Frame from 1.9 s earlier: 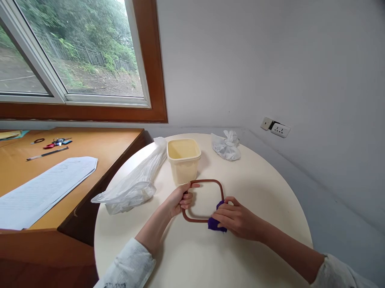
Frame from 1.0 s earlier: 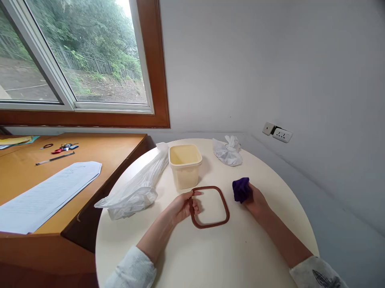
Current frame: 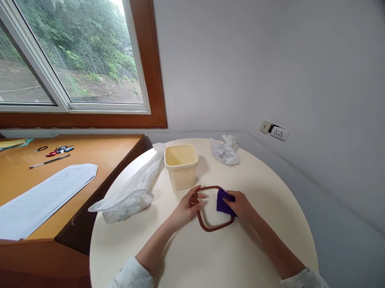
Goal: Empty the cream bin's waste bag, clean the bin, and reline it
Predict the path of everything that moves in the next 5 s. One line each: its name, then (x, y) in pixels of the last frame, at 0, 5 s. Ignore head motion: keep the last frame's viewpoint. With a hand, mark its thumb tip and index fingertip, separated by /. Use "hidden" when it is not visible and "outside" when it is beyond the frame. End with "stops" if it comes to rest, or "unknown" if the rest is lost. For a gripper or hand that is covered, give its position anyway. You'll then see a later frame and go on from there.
brown plastic rim ring: (215, 208) (247, 202)
purple cloth: (226, 202) (265, 194)
empty white plastic liner bag: (131, 190) (237, 122)
left hand: (203, 201)/(202, 186) (182, 155)/(183, 151)
right hand: (225, 198)/(223, 200) (242, 108)/(245, 108)

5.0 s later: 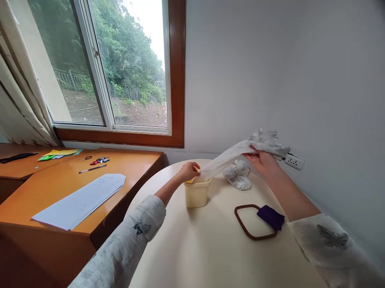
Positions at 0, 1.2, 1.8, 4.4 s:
empty white plastic liner bag: (247, 150) (196, 159) (193, 154) (201, 194)
left hand: (200, 174)/(200, 170) (198, 156)/(197, 150) (188, 141)/(192, 146) (167, 186)/(170, 187)
right hand: (250, 141)/(252, 141) (201, 166)/(196, 155) (195, 170)/(198, 144) (233, 185)/(231, 185)

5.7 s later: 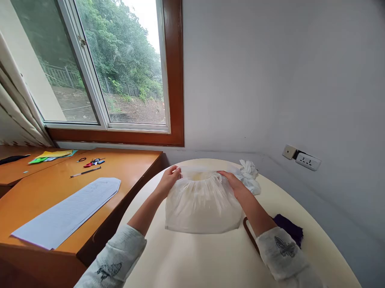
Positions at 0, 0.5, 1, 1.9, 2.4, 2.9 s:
empty white plastic liner bag: (202, 200) (200, 201) (199, 201) (198, 204) (201, 214) (207, 233)
cream plastic bin: (199, 194) (199, 194) (199, 194) (198, 195) (202, 202) (209, 220)

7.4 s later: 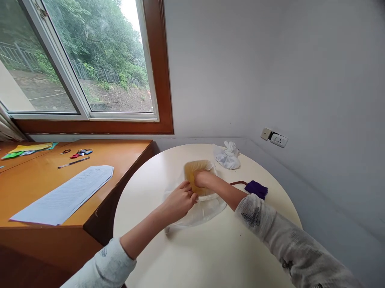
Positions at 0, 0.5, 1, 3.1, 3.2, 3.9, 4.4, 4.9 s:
empty white plastic liner bag: (199, 198) (200, 199) (200, 198) (199, 198) (197, 197) (192, 193) stops
cream plastic bin: (199, 185) (200, 185) (201, 184) (199, 183) (196, 180) (192, 178) stops
left hand: (195, 199)/(192, 202) (197, 199)/(194, 200) (196, 198)/(193, 202) (193, 197)/(193, 201) (192, 193)/(191, 196) (193, 188)/(185, 186) (193, 184)/(188, 182) (193, 182)/(185, 186)

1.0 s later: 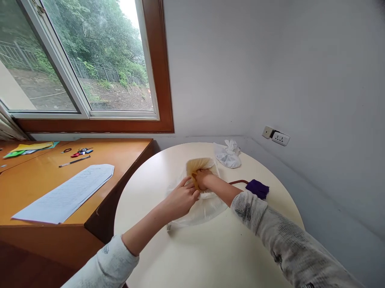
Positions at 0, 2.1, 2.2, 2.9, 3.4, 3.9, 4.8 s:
empty white plastic liner bag: (200, 198) (199, 197) (198, 196) (192, 193) (192, 192) (191, 194) (197, 204)
cream plastic bin: (201, 183) (199, 182) (196, 180) (192, 178) (192, 177) (191, 177) (196, 186)
left hand: (197, 198)/(194, 201) (193, 197)/(193, 200) (192, 193)/(191, 196) (193, 187)/(185, 186) (193, 183)/(188, 182) (193, 182)/(185, 186) (197, 201)/(191, 205)
right hand: (195, 185)/(194, 179) (194, 189)/(196, 188) (195, 177)/(193, 180) (197, 182)/(208, 184) (198, 183)/(201, 181) unknown

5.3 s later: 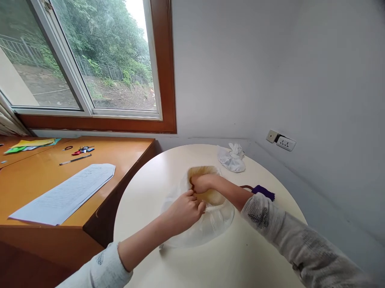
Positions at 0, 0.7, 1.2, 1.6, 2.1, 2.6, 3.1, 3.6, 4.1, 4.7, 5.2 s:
brown plastic rim ring: (247, 189) (247, 189) (247, 189) (247, 189) (247, 199) (246, 187) (233, 143) (200, 150) (200, 156) (198, 158) (198, 159)
empty white plastic liner bag: (204, 210) (204, 208) (198, 199) (197, 193) stops
cream plastic bin: (204, 193) (204, 191) (197, 180) stops
left hand: (205, 209)/(197, 214) (204, 206)/(198, 211) (198, 187)/(191, 190) (197, 186)/(196, 165) (195, 197)/(173, 175) (181, 177)/(177, 164) (183, 151)/(181, 146) (186, 151)/(185, 148) (189, 162)/(188, 161) (190, 164)/(187, 165) (187, 165)/(186, 161)

